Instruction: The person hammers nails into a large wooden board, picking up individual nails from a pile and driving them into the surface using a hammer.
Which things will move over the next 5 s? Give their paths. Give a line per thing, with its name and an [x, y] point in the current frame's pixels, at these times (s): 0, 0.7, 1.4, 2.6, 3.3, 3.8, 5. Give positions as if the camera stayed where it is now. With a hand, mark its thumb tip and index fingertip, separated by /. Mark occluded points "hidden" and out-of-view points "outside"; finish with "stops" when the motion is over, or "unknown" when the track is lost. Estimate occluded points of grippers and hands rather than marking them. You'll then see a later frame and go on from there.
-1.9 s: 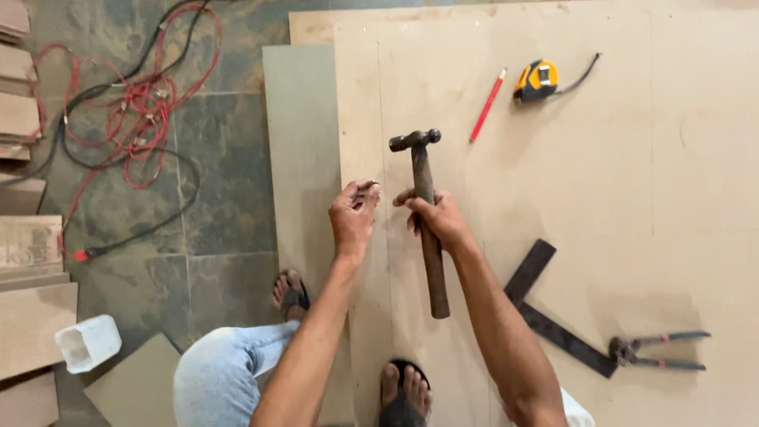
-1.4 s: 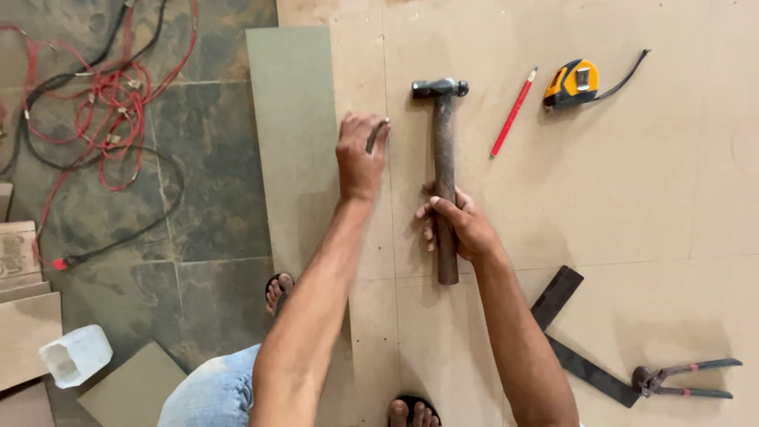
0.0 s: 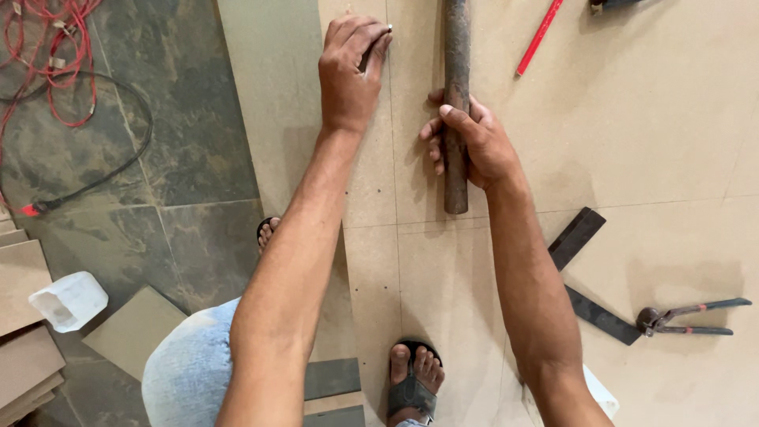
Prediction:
ball-peen hammer: [457, 83] [457, 83] [457, 84] [456, 85] [458, 84] [467, 101] [461, 116]
steel nail: [389, 28] [390, 29] [389, 28] [390, 45] stops
left hand: [389, 36]/[385, 25] [391, 37]/[385, 26] [392, 35]/[387, 24] [388, 53]/[386, 41] stops
right hand: [443, 106]/[435, 96] [446, 104]/[435, 96] [446, 105]/[435, 95] [446, 105]/[435, 95] [445, 105]/[436, 95] [480, 166]/[501, 148] [469, 174]/[490, 152]

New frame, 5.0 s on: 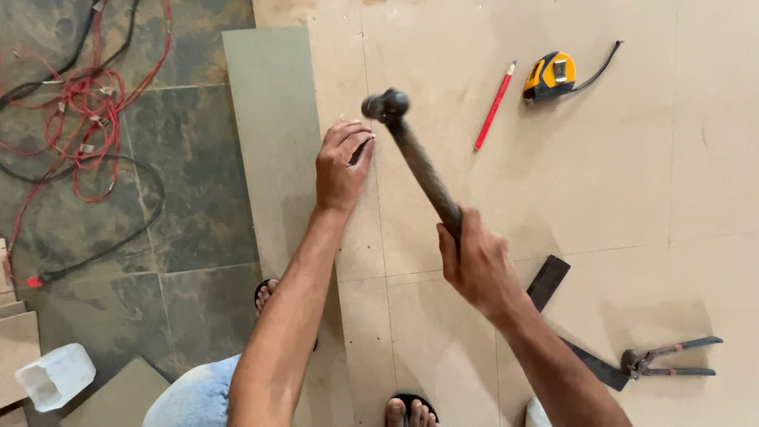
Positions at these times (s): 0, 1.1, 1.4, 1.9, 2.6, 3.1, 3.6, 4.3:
ball-peen hammer: [432, 186] [428, 180] [416, 186] [443, 178] [437, 183] [417, 188] [436, 188] [438, 194]
steel nail: [374, 136] [373, 152] stops
left hand: [372, 141]/[369, 134] [375, 244]/[375, 217] stops
right hand: [442, 231]/[457, 213] [441, 234]/[458, 227] [433, 226]/[450, 219] [443, 230]/[462, 222] [435, 228]/[453, 215] [427, 220]/[443, 216] [435, 234]/[452, 222] [439, 230]/[456, 217]

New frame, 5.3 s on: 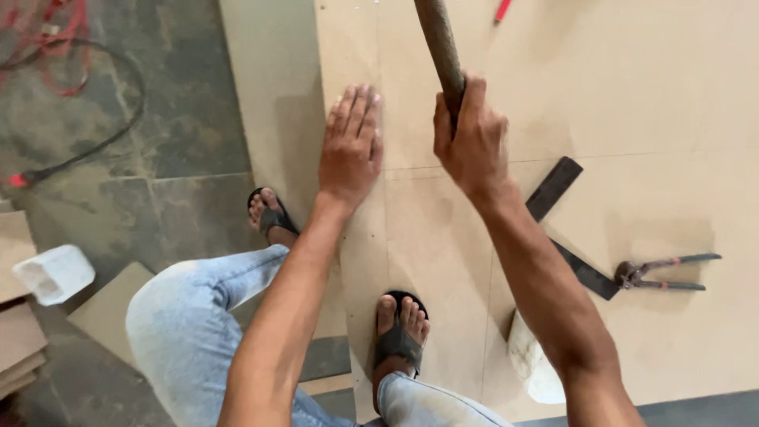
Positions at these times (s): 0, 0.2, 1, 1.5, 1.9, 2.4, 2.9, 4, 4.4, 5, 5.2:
ball-peen hammer: [444, 53] [433, 61] [455, 64] [448, 117] [445, 130] [445, 130] [445, 130] [448, 156] [447, 149] [442, 132] [444, 133]
steel nail: hidden hidden hidden hidden hidden [550, 346] [440, 238] [380, 121] [380, 110] [378, 85] [380, 84]
left hand: [373, 132]/[374, 94] [373, 132]/[375, 95] [370, 135]/[372, 97] [372, 144]/[377, 108] [362, 168]/[366, 140] [335, 177]/[336, 151] [431, 254]/[437, 241] [382, 129]/[378, 122] [380, 118]/[376, 110] [379, 91]/[377, 83] [379, 91]/[376, 83]
right hand: [442, 99]/[460, 86] [434, 106]/[453, 93] [445, 111]/[465, 103] [451, 131]/[461, 131] [582, 369]/[580, 362] [552, 352]/[554, 345] [445, 250]/[453, 252] [441, 174]/[434, 164] [439, 168]/[431, 159] [436, 152]/[426, 141] [438, 149]/[429, 141]

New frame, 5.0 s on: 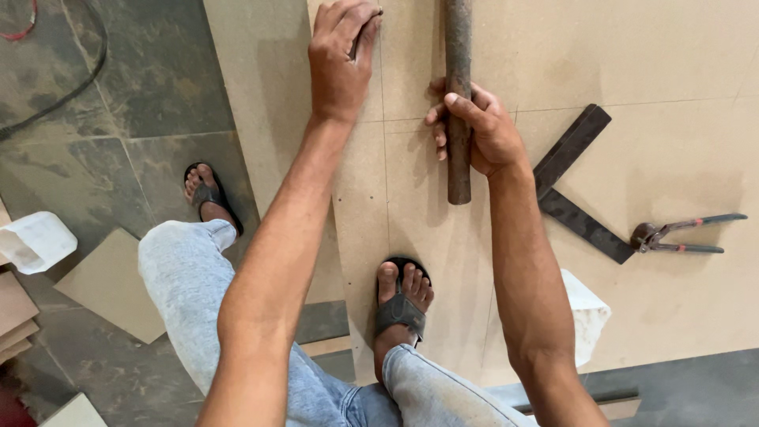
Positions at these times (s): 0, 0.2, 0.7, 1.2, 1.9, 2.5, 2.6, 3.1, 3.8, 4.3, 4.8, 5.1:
ball-peen hammer: [458, 71] [460, 72] [472, 82] [473, 106] [484, 102] [490, 119] [461, 104] [437, 109] [440, 107] [462, 89] [451, 97] [456, 94]
left hand: [381, 19]/[378, 7] [381, 18]/[378, 7] [382, 23]/[376, 7] [382, 25]/[376, 12] [380, 23]/[376, 12] [373, 74]/[371, 58] [379, 109]/[379, 94] [382, 147]/[385, 128] [384, 137]/[388, 120] [379, 144]/[382, 124] stops
right hand: [449, 96]/[437, 84] [452, 93]/[440, 84] [474, 141]/[495, 121] [464, 156]/[486, 142] [475, 157]/[496, 138] [474, 167]/[500, 149] [454, 153]/[479, 136] [446, 147]/[467, 131] [448, 143]/[468, 131] [459, 158]/[479, 144] [443, 149]/[465, 140] [445, 142]/[465, 128]

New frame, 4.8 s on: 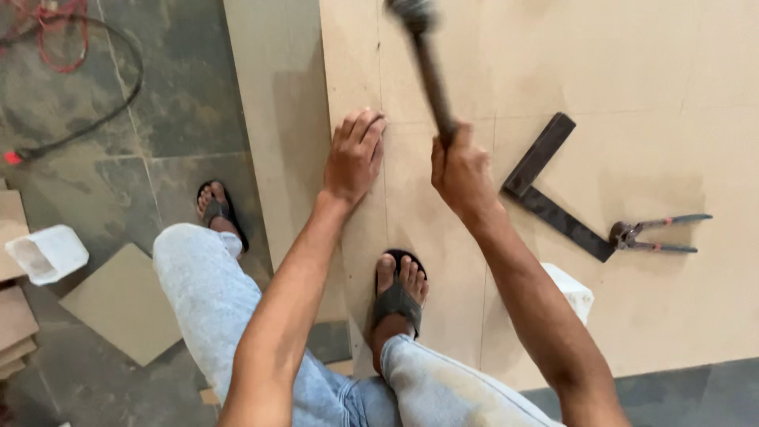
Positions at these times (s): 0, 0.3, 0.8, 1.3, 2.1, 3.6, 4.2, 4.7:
ball-peen hammer: [436, 97] [440, 95] [427, 95] [452, 104] [454, 104] [445, 100] [457, 111] [586, 132]
bunch of steel nails: hidden hidden hidden hidden [556, 306] [631, 249] [499, 100] [499, 100]
left hand: [380, 138]/[383, 122] [379, 139]/[383, 120] [382, 133]/[385, 118] [379, 138]/[382, 123] [401, 137]/[401, 114] [453, 159]/[426, 107] [461, 171]/[444, 142] [511, 106]/[504, 109]
right hand: [432, 142]/[450, 134] [433, 135]/[450, 124] [434, 133]/[450, 121] [441, 140]/[458, 127] [602, 295]/[594, 296] [643, 267]/[646, 256] [528, 121]/[527, 107] [575, 126]/[563, 127]

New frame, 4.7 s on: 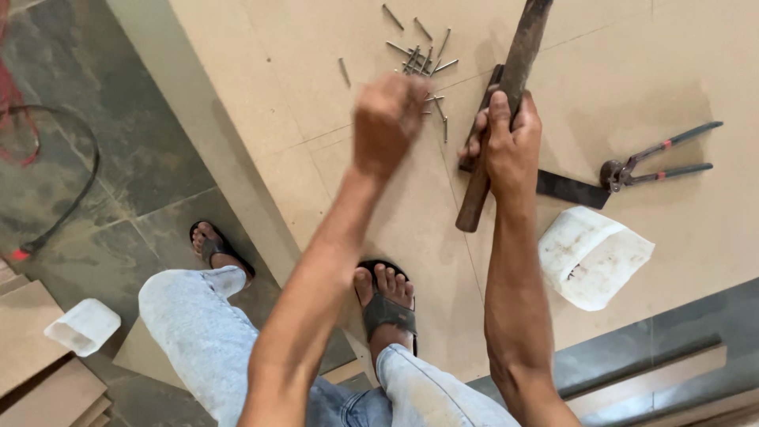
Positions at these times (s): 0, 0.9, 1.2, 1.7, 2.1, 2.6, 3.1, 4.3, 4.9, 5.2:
ball-peen hammer: [510, 95] [384, 147] [394, 162] [394, 169] [394, 175] [370, 191] [358, 184] [358, 177] [372, 198] [349, 193]
steel nail: hidden [278, 146] [287, 146] [294, 143] [295, 143] [296, 147] [293, 146] [292, 149] [297, 155] [297, 155]
left hand: [422, 87]/[416, 92] [287, 153]/[276, 146] [296, 147]/[287, 142] [300, 146]/[293, 139] [300, 145]/[295, 139] [301, 147]/[293, 143] [298, 148]/[291, 145] [295, 146]/[288, 143] [317, 207]/[311, 199] [321, 213]/[315, 197]
right hand: [496, 91]/[488, 93] [381, 181]/[386, 175] [389, 192]/[394, 187] [387, 201]/[392, 193] [389, 207]/[398, 203] [390, 224]/[395, 202] [383, 226]/[390, 200] [378, 209]/[389, 190] [381, 234]/[396, 218] [371, 227]/[382, 210]

